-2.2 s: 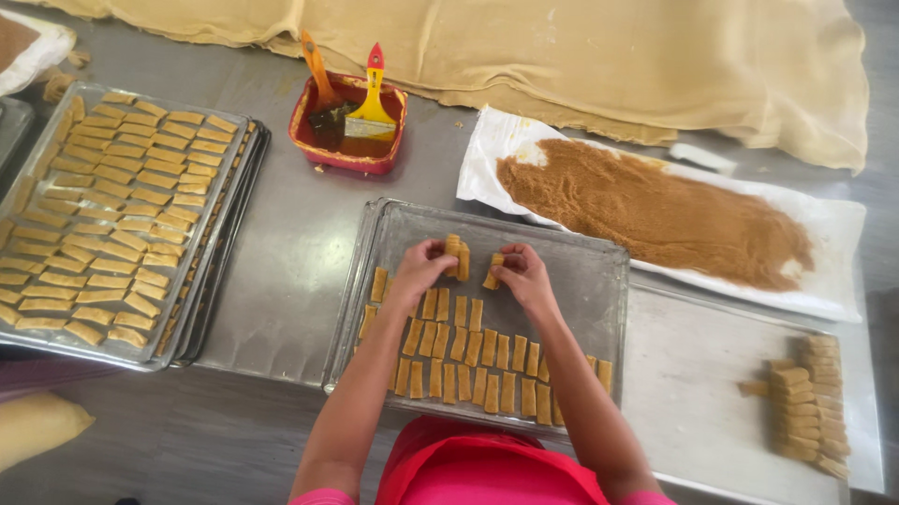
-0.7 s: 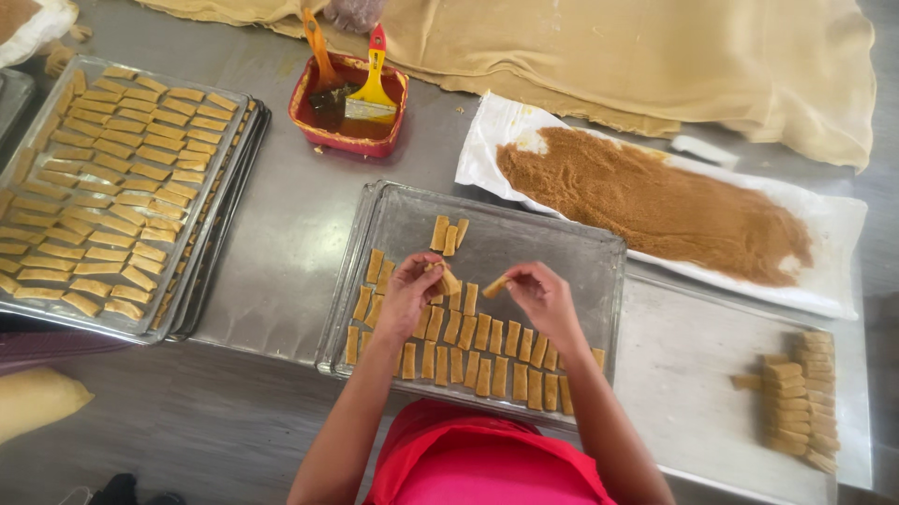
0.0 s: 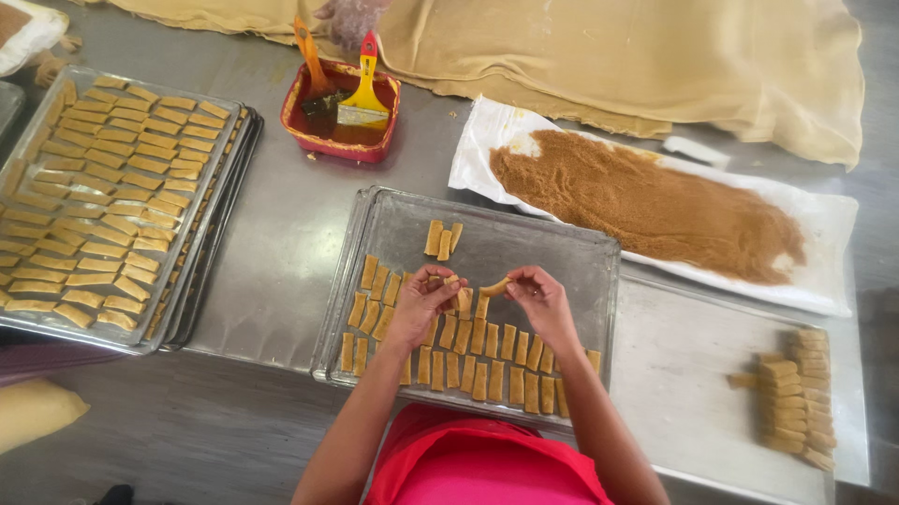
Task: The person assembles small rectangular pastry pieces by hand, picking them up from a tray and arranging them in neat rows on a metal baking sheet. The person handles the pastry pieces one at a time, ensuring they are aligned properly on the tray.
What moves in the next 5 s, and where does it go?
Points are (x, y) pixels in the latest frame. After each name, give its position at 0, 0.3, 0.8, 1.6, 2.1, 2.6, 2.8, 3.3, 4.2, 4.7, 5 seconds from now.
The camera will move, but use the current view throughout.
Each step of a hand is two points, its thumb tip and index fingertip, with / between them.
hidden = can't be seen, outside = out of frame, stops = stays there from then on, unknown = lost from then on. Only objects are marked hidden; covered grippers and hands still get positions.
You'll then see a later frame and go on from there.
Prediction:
small bunch of pastry pieces: (459, 295) (479, 304) (479, 296) (487, 281) (523, 308) hidden hidden hidden hidden hidden hidden
rectangular pastry piece: (494, 288) (501, 306) hidden hidden hidden hidden hidden hidden hidden hidden hidden
small stack of pastry pieces: (434, 237) (434, 237) (434, 237) (434, 237) (434, 237) (434, 237) (432, 230) (426, 224) (524, 306) (553, 319) (563, 331)
left hand: (456, 284)/(451, 273) (476, 298)/(476, 286) (474, 285)/(471, 276) (495, 290)/(500, 276) (522, 304)/(525, 294) (428, 234)/(416, 219) (436, 244)/(426, 225) (433, 239)/(425, 220) (514, 318)/(518, 304) (535, 326)/(542, 314) (548, 336)/(552, 322)
right hand: (509, 286)/(507, 279) (506, 296)/(504, 280) (521, 290)/(521, 283) (547, 292)/(546, 284) (539, 315)/(537, 297) (472, 247)/(472, 233) (457, 231)/(455, 217) (452, 258)/(457, 237) (529, 320)/(533, 304) (562, 333)/(561, 320) (577, 341)/(576, 332)

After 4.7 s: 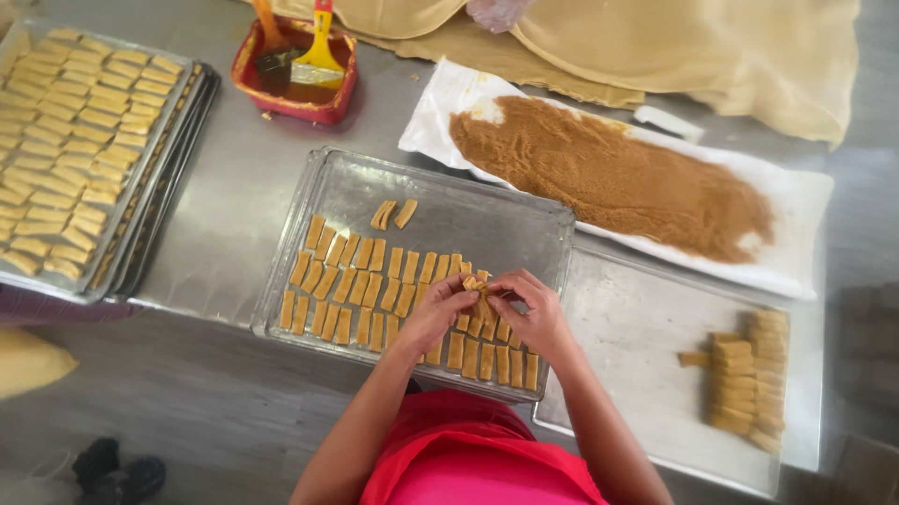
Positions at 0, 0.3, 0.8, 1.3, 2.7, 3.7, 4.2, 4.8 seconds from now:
small stack of pastry pieces: (475, 282) (483, 295) (467, 284) (474, 275) (515, 288) (545, 285) (552, 298) hidden
left hand: (473, 293)/(483, 282) (485, 304)/(491, 290) (458, 282)/(460, 269) (472, 278)/(468, 257) (521, 303)/(516, 255) (536, 290)/(542, 274) (545, 307)/(558, 285) (390, 214)/(388, 202)
right hand: (493, 299)/(492, 286) (510, 309)/(509, 299) (506, 277)/(506, 268) (507, 289)/(508, 279) (535, 291)/(528, 273) (580, 292)/(578, 281) (569, 304)/(572, 287) (503, 267)/(505, 249)

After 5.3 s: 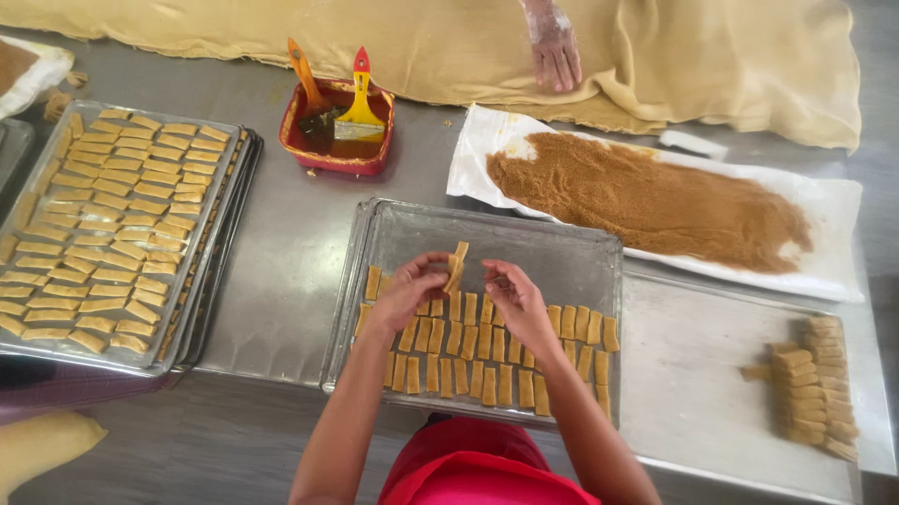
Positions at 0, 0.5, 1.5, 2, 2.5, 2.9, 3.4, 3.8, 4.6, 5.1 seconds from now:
stuck-together pastry pieces: (457, 265) (459, 302) (377, 250) (406, 261) (398, 265) (398, 265) hidden hidden hidden hidden
rectangular pastry strip: (463, 257) (463, 257) (463, 257) (463, 257) (455, 257) (448, 258) (418, 258) (412, 259) (417, 270) (425, 261)
left hand: (443, 276)/(450, 262) (454, 312)/(455, 298) (378, 258)/(376, 252) (399, 261)/(400, 243) (388, 262)/(390, 241) (392, 266)/(395, 248) (410, 265)/(416, 250) (405, 256)/(406, 252) (417, 256)/(417, 252) (416, 272)/(417, 251)
right hand: (484, 287)/(481, 265) (465, 313)/(466, 297) (396, 257)/(391, 240) (415, 264)/(413, 243) (442, 260)/(443, 242) (447, 266)/(451, 247) (423, 271)/(424, 254) (413, 272)/(414, 247) (423, 279)/(427, 269) (430, 270)/(428, 248)

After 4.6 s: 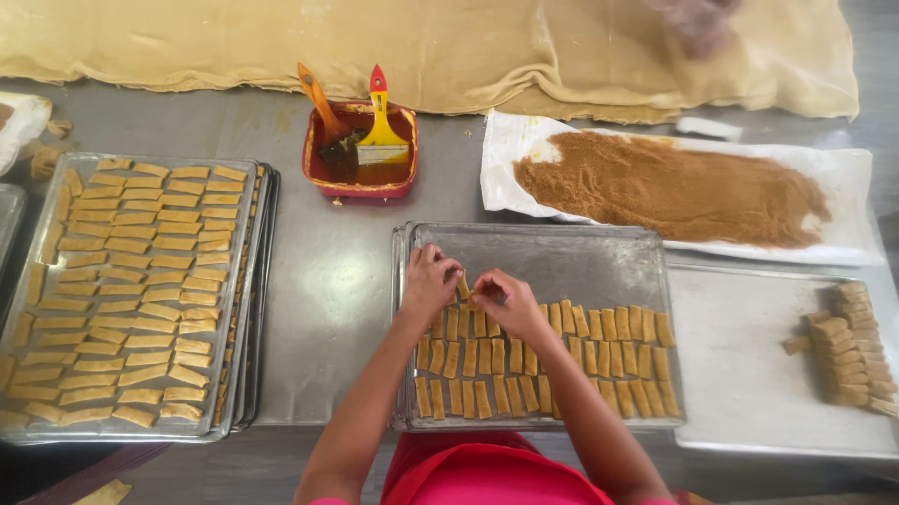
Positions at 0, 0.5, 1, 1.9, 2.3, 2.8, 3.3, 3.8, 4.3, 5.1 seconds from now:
single pastry piece: (796, 345) (796, 345) (796, 345) (796, 345) (802, 316) (806, 327) (767, 329) (711, 341) (688, 344) (502, 276)
bunch of pastry pieces: hidden hidden hidden hidden hidden hidden (856, 293) (819, 283) (807, 299) (691, 315)
left hand: (459, 273)/(458, 268) (461, 289)/(459, 268) (488, 271)/(490, 258) (770, 366)/(775, 357) (770, 344)/(766, 319) (757, 332)/(753, 303) (760, 332)/(757, 323) (706, 348)/(703, 336) (685, 349)/(676, 334) (499, 275)/(500, 260)
right hand: (474, 297)/(477, 287) (478, 286)/(473, 265) (632, 326)/(634, 313) (806, 328)/(799, 312) (804, 322)/(799, 304) (803, 324)/(802, 315) (816, 301)/(817, 275) (791, 308)/(790, 291) (809, 318)/(792, 310) (703, 322)/(692, 297)

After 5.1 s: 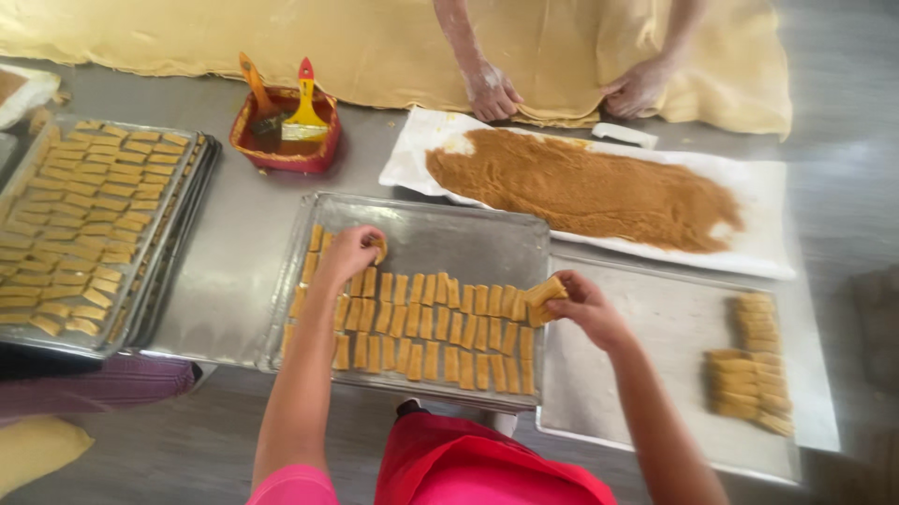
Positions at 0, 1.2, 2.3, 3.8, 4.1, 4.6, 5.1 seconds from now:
bunch of pastry pieces: (545, 297) (367, 251) (361, 242) (363, 246) (375, 253) (381, 238) (398, 260)
left hand: (377, 247)/(382, 235) (360, 257)/(365, 243) (357, 233)/(361, 225) (358, 244)/(359, 233) (370, 253)/(374, 243) (381, 242)/(383, 231) (401, 269)/(408, 247)
right hand: (551, 303)/(549, 281) (373, 260)/(383, 238) (391, 233)/(390, 220) (406, 249)/(403, 244) (378, 249)/(374, 235) (428, 247)/(430, 240) (418, 266)/(418, 243)

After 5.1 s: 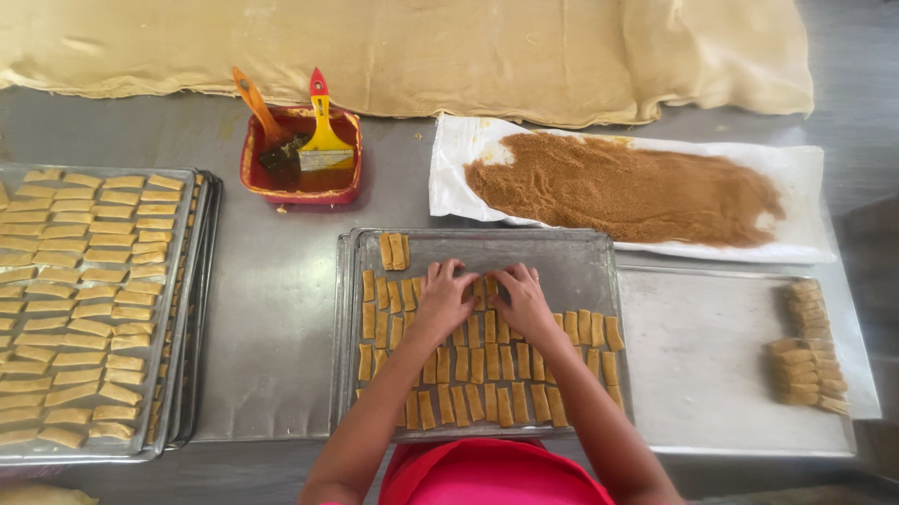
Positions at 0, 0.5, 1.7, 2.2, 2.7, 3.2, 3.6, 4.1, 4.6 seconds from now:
clump of pastry pieces: (395, 251) (396, 250) (526, 309) (483, 309) (486, 297) (487, 307) (474, 304) (484, 299) (474, 281)
small clump of pastry pieces: hidden hidden hidden (560, 270) (545, 250) stops
left hand: (473, 301)/(476, 276) (389, 247)/(376, 236) (495, 316)/(500, 295) (477, 311)/(475, 294) (480, 307)/(477, 290) (478, 309)/(480, 297) (468, 301)/(466, 289) (480, 300)/(475, 289) (479, 281)/(476, 272)
right hand: (493, 297)/(490, 273) (504, 293)/(503, 276) (514, 328)/(524, 292) (550, 284)/(559, 255) (496, 305)/(485, 283) (501, 307)/(503, 298) (492, 267)/(488, 258) (498, 296)/(494, 285) (507, 273)/(501, 258)

